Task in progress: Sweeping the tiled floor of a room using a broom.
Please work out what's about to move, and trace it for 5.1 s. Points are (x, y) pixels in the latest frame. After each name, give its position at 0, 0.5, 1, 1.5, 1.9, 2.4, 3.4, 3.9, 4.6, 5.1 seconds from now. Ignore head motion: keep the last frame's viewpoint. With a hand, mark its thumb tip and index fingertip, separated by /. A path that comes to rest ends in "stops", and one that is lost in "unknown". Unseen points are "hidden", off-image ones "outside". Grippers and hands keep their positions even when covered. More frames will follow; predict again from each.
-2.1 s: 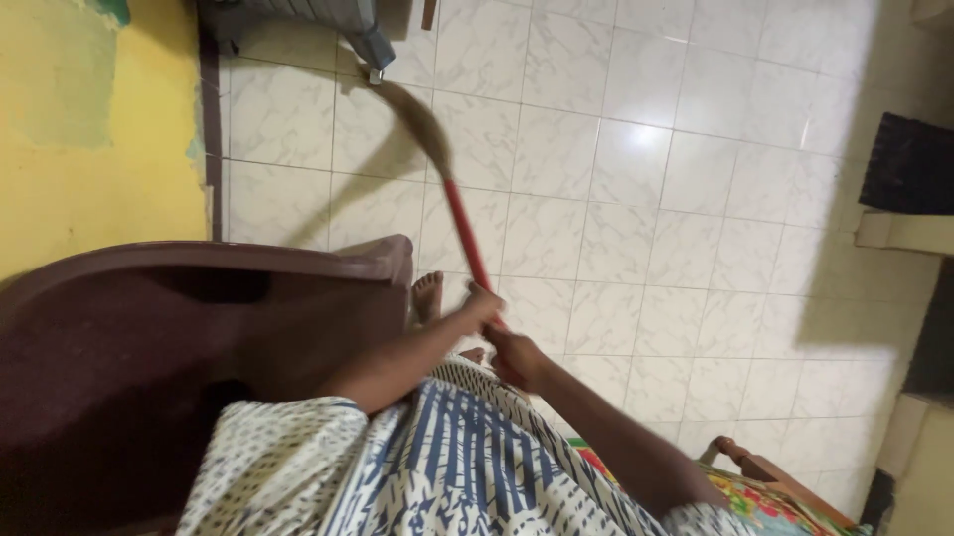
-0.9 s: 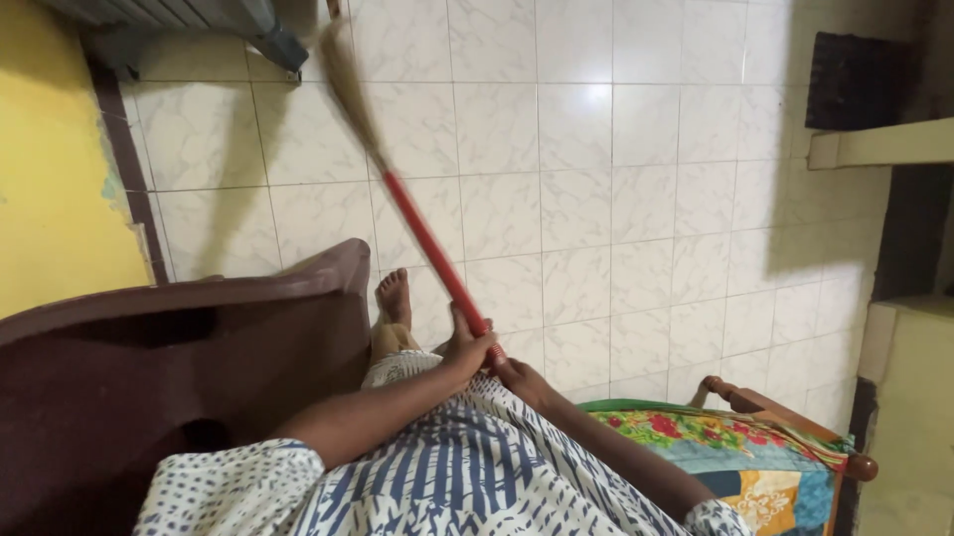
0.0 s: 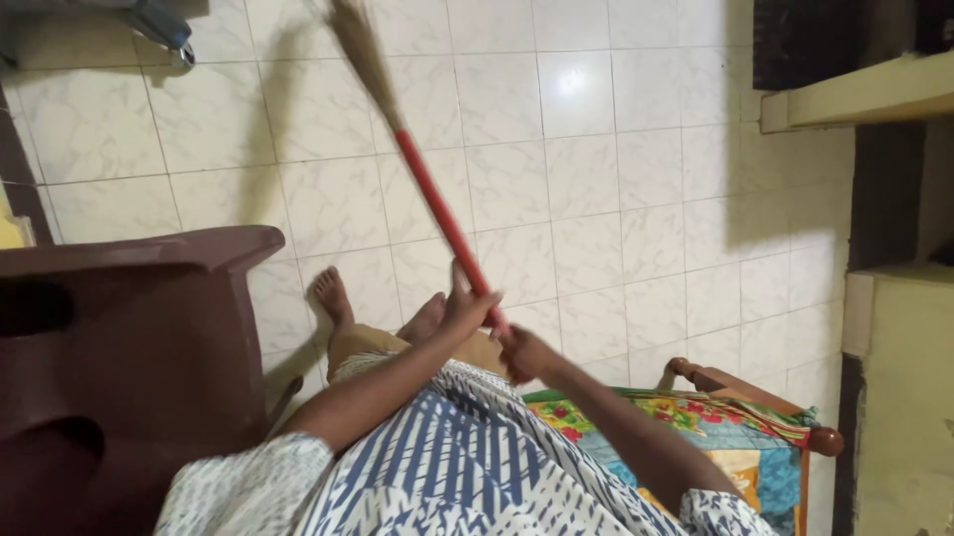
grass broom with red handle: (419, 170) (443, 280) (485, 244) (546, 272) (507, 288) (633, 284) (557, 219) (503, 142) (559, 168) (493, 176)
left hand: (497, 296)/(460, 261) (490, 333)/(462, 304) (490, 362)/(470, 326) (593, 366)/(570, 335) (573, 349)/(536, 343) (647, 364)/(624, 341) (577, 301)/(553, 284) (533, 263)/(512, 262) (602, 255)/(592, 259) (582, 249)/(574, 252)
right hand: (495, 327)/(492, 339) (574, 335)/(588, 335) (598, 371)/(613, 370) (639, 357)/(650, 359) (607, 388)/(613, 382) (722, 376)/(730, 376) (642, 308)/(649, 304) (550, 281)/(548, 279) (606, 280)/(598, 274) (590, 268)/(588, 275)

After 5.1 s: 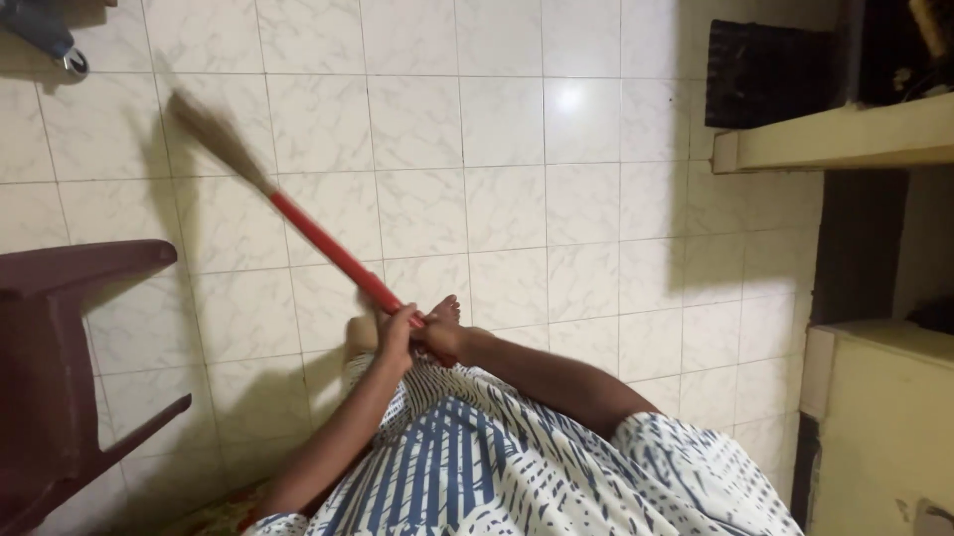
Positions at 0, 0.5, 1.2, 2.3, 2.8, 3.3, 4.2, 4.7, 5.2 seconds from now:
grass broom with red handle: (301, 223) (546, 157) (374, 140) (389, 131) (605, 19) (381, 78) outside outside outside
left hand: (413, 305)/(409, 306) (589, 259)/(582, 260) (471, 228)/(456, 222) (475, 203)/(473, 206) (604, 123)/(600, 126) (457, 144)/(456, 150) (438, 76)/(432, 74) (500, 108)/(481, 106) (465, 64)/(455, 70)
right hand: (406, 329)/(408, 336) (582, 259)/(571, 277) (470, 233)/(471, 256) (473, 205)/(475, 227) (611, 111)/(583, 141) (458, 141)/(466, 163) (437, 85)/(439, 113) (494, 81)/(482, 98) (457, 85)/(450, 108)

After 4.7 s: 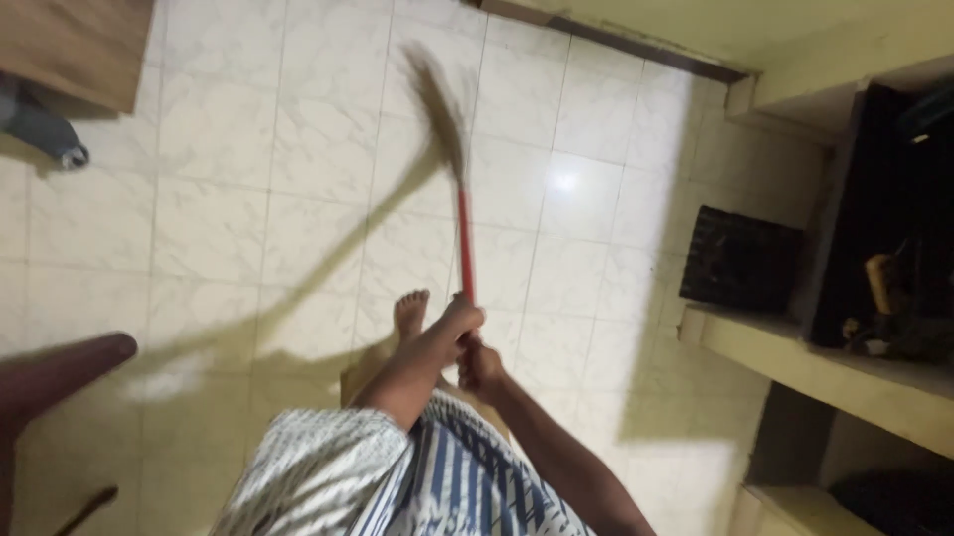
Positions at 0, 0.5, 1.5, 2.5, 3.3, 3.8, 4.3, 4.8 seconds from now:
grass broom with red handle: (464, 211) (392, 202) (467, 122) outside outside (451, 118) (368, 91) (633, 159)
left hand: (480, 308)/(464, 296) (448, 312)/(438, 312) (453, 231)/(442, 225) (291, 67)/(281, 65) (353, 74)/(349, 61) (439, 235)/(432, 212) (430, 234)/(435, 246) (630, 272)/(610, 258)
right hand: (473, 329)/(458, 347) (436, 339)/(427, 344) (422, 252)/(410, 262) (263, 64)/(248, 90) (339, 83)/(307, 99) (415, 268)/(414, 268) (413, 246)/(429, 242) (631, 249)/(624, 262)

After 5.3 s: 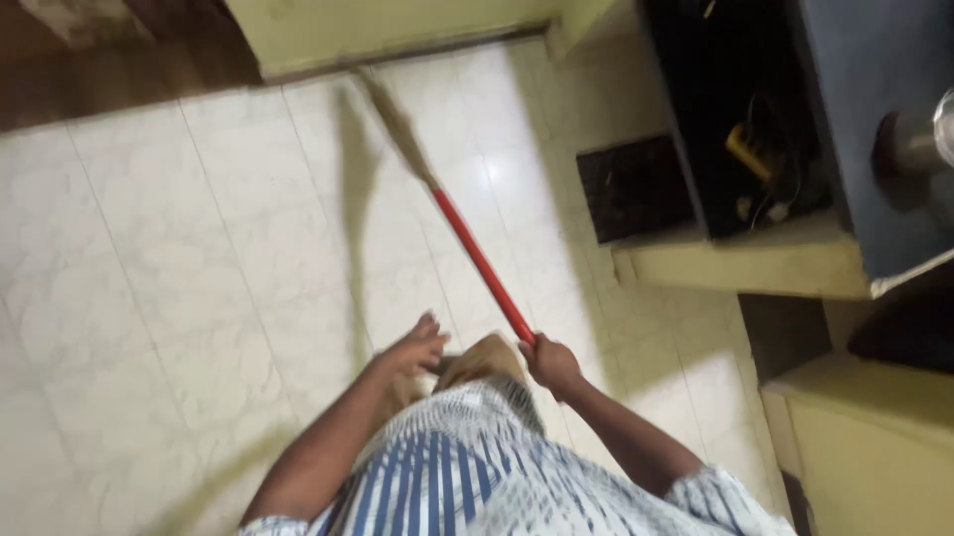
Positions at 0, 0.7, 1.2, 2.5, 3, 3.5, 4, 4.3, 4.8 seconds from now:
grass broom with red handle: (453, 219) (596, 188) (490, 298) (676, 219) (510, 272) (556, 207) (560, 169) (422, 185) (575, 168)
left hand: (447, 342)/(431, 328) (562, 314)/(548, 310) (570, 335)/(543, 319) (587, 327)/(560, 318) (574, 319)/(555, 316) (602, 271)/(576, 256) (577, 260)/(551, 237) (484, 242)/(453, 242) (582, 237)/(571, 236)
right hand: (521, 343)/(534, 337) (654, 270)/(661, 275) (611, 349)/(606, 339) (743, 285)/(751, 286) (592, 349)/(582, 326) (616, 281)/(613, 297) (588, 264)/(577, 291) (495, 260)/(494, 274) (572, 241)/(563, 255)

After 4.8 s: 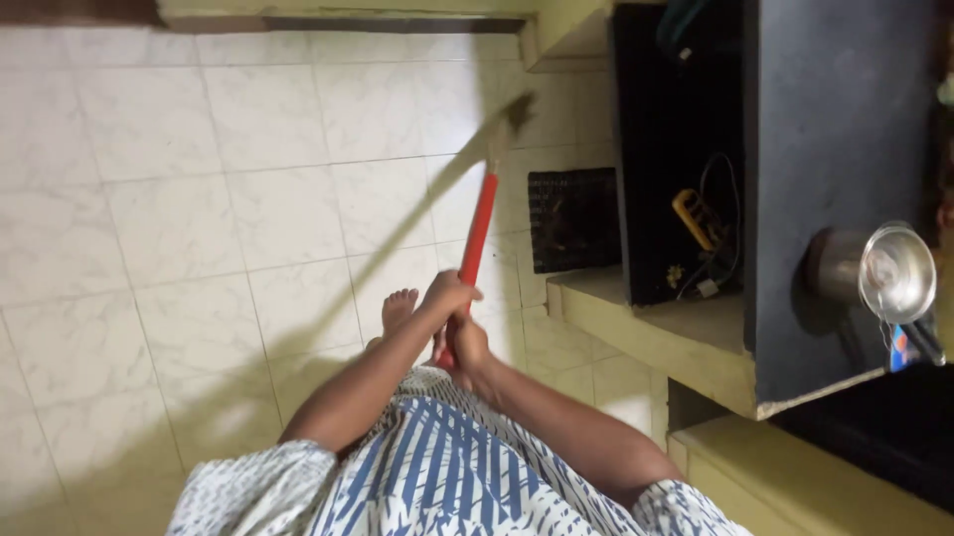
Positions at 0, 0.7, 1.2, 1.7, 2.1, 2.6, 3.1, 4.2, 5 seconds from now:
grass broom with red handle: (481, 217) (509, 201) (510, 159) (520, 170) (574, 202) (304, 253) (566, 211) (517, 262) (533, 347)
left hand: (478, 292)/(469, 287) (506, 281)/(495, 268) (499, 245)/(487, 232) (518, 255)/(511, 247) (566, 307)/(558, 283) (383, 273)/(391, 288) (541, 291)/(534, 268) (552, 369)/(527, 341) (549, 402)/(535, 378)
right hand: (454, 305)/(439, 321) (497, 285)/(484, 302) (492, 257)/(478, 273) (517, 264)/(506, 280) (570, 325)/(544, 338) (391, 288)/(401, 312) (546, 288)/(529, 304) (552, 394)/(544, 412) (538, 417)/(532, 441)

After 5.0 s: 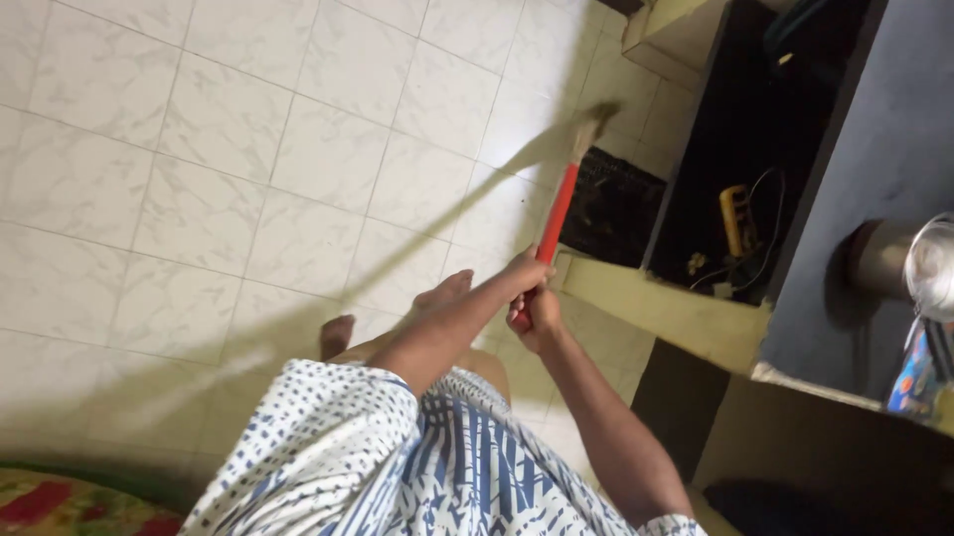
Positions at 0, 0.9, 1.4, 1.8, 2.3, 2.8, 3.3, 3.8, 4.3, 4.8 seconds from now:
grass broom with red handle: (562, 201) (456, 309) (264, 395) (542, 357) (541, 341) (608, 366) (466, 332) (500, 384) (591, 364) (509, 240)
left hand: (551, 269)/(543, 250) (479, 390)/(476, 384) (401, 454)/(399, 448) (554, 426)/(550, 430) (515, 524)/(503, 494) outside/(479, 516) (453, 445)/(443, 442) outside/(484, 535) (467, 524)/(470, 487) (427, 403)/(417, 382)
right hand: (536, 274)/(522, 291) (459, 409)/(436, 433) (400, 489)/(396, 500) (542, 453)/(522, 462) outside/(498, 520) (457, 513)/(449, 500) (445, 463)/(428, 479) outside outside/(462, 531) (472, 368)/(459, 380)

